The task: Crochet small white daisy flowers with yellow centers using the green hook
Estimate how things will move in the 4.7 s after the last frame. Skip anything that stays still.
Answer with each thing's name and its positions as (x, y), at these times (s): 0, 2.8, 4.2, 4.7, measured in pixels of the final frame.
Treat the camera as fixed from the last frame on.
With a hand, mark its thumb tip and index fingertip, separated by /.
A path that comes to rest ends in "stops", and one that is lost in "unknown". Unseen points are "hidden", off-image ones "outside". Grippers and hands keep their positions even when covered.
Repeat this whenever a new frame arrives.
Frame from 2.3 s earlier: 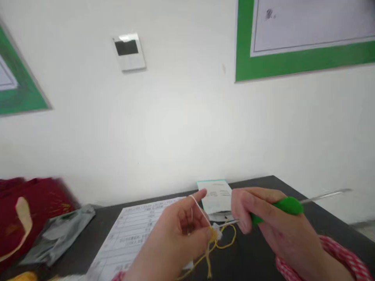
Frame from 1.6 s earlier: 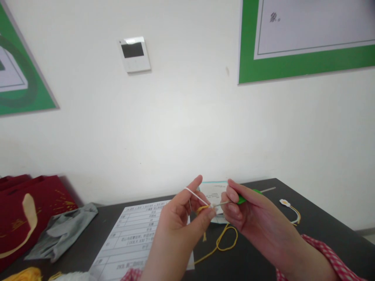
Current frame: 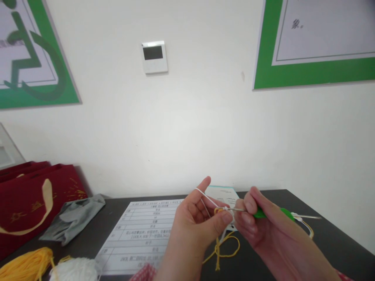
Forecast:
green crochet hook: (270, 213) (327, 260) (358, 263) (296, 226)
white and yellow daisy in progress: (225, 212) (243, 262) (243, 263) (233, 224)
left hand: (234, 208)/(209, 177) (246, 269)/(249, 214) (241, 270)/(256, 222) (247, 221)/(229, 192)
right hand: (252, 189)/(251, 215) (312, 227)/(307, 280) (315, 225)/outside (277, 199)/(268, 234)

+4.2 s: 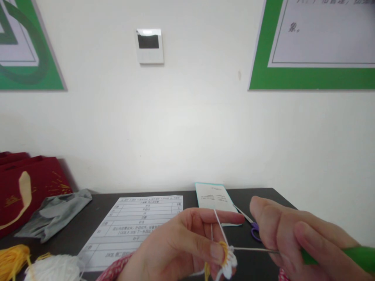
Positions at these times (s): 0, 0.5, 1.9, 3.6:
green crochet hook: (331, 256) (279, 222) (272, 239) (333, 257)
white and yellow daisy in progress: (227, 258) (220, 220) (223, 223) (231, 280)
left hand: (225, 264)/(242, 218) (233, 218)/(219, 189) (228, 217)/(209, 182) outside/(250, 236)
right hand: (296, 221)/outside (263, 196)/(252, 229) (228, 226)/(246, 234) (305, 229)/outside

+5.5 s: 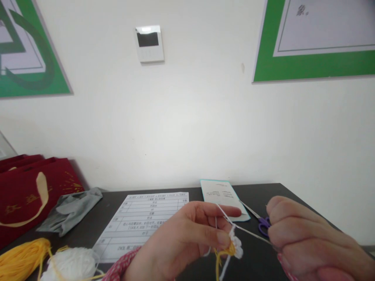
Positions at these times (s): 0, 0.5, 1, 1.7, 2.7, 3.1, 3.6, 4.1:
green crochet hook: hidden (313, 234) (293, 251) (287, 222) (265, 213) (271, 223) (274, 228) (261, 212)
white and yellow daisy in progress: (233, 246) (239, 231) (236, 248) (228, 220) (236, 219) (236, 218) (236, 218) (256, 246)
left hand: (237, 250)/(244, 216) (249, 229)/(231, 193) (241, 253)/(247, 216) (237, 210)/(220, 182) (235, 211)/(220, 180) (232, 217)/(220, 179) (237, 218)/(224, 181) (258, 249)/(240, 205)

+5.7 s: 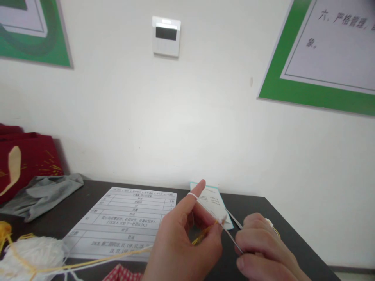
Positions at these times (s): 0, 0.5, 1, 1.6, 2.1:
green crochet hook: hidden hidden hidden (293, 234) (249, 216)
white and yellow daisy in progress: (220, 224) (222, 236) (223, 242) (230, 267) (216, 224)
left hand: (224, 222)/(208, 186) (229, 240)/(220, 207) (222, 243)/(229, 222) (231, 269)/(240, 225) (216, 222)/(224, 190)

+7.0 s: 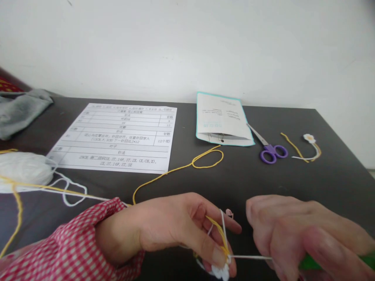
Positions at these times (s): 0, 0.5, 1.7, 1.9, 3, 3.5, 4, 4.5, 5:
green crochet hook: (319, 261) (265, 280) (268, 275) (267, 277) (357, 251) (267, 275) outside (336, 241) (284, 280)
white and yellow daisy in progress: (221, 268) (220, 271) (219, 269) (219, 269) (220, 242) (222, 264) (225, 269) (225, 276) (222, 273)
left hand: outside/(235, 259) outside/(255, 254) outside/(251, 252) outside/(250, 249) (239, 250)/(246, 218) (236, 273)/(252, 249) outside/(237, 269) outside/(248, 276) outside/(256, 253)

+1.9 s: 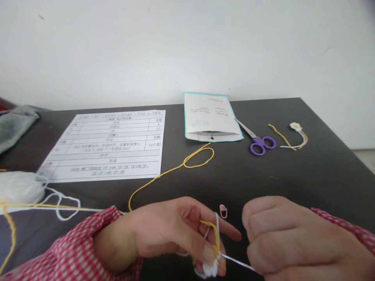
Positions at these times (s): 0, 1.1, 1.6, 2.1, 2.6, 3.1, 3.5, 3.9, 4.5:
green crochet hook: (251, 268) (322, 234) (253, 265) (258, 274) (309, 225) (261, 269) (311, 224) (296, 206) (290, 230)
white and yellow daisy in progress: (212, 265) (211, 239) (213, 259) (215, 264) (216, 271) (214, 269) (213, 262) (215, 236) (215, 225)
left hand: (225, 275)/(243, 242) (226, 244)/(237, 212) (224, 267)/(243, 242) (229, 275)/(228, 263) outside/(239, 268) (229, 276)/(248, 245) (229, 267)/(246, 237) (227, 237)/(237, 206) (226, 225)/(229, 190)
right hand: outside (292, 211)/(268, 260) outside unknown

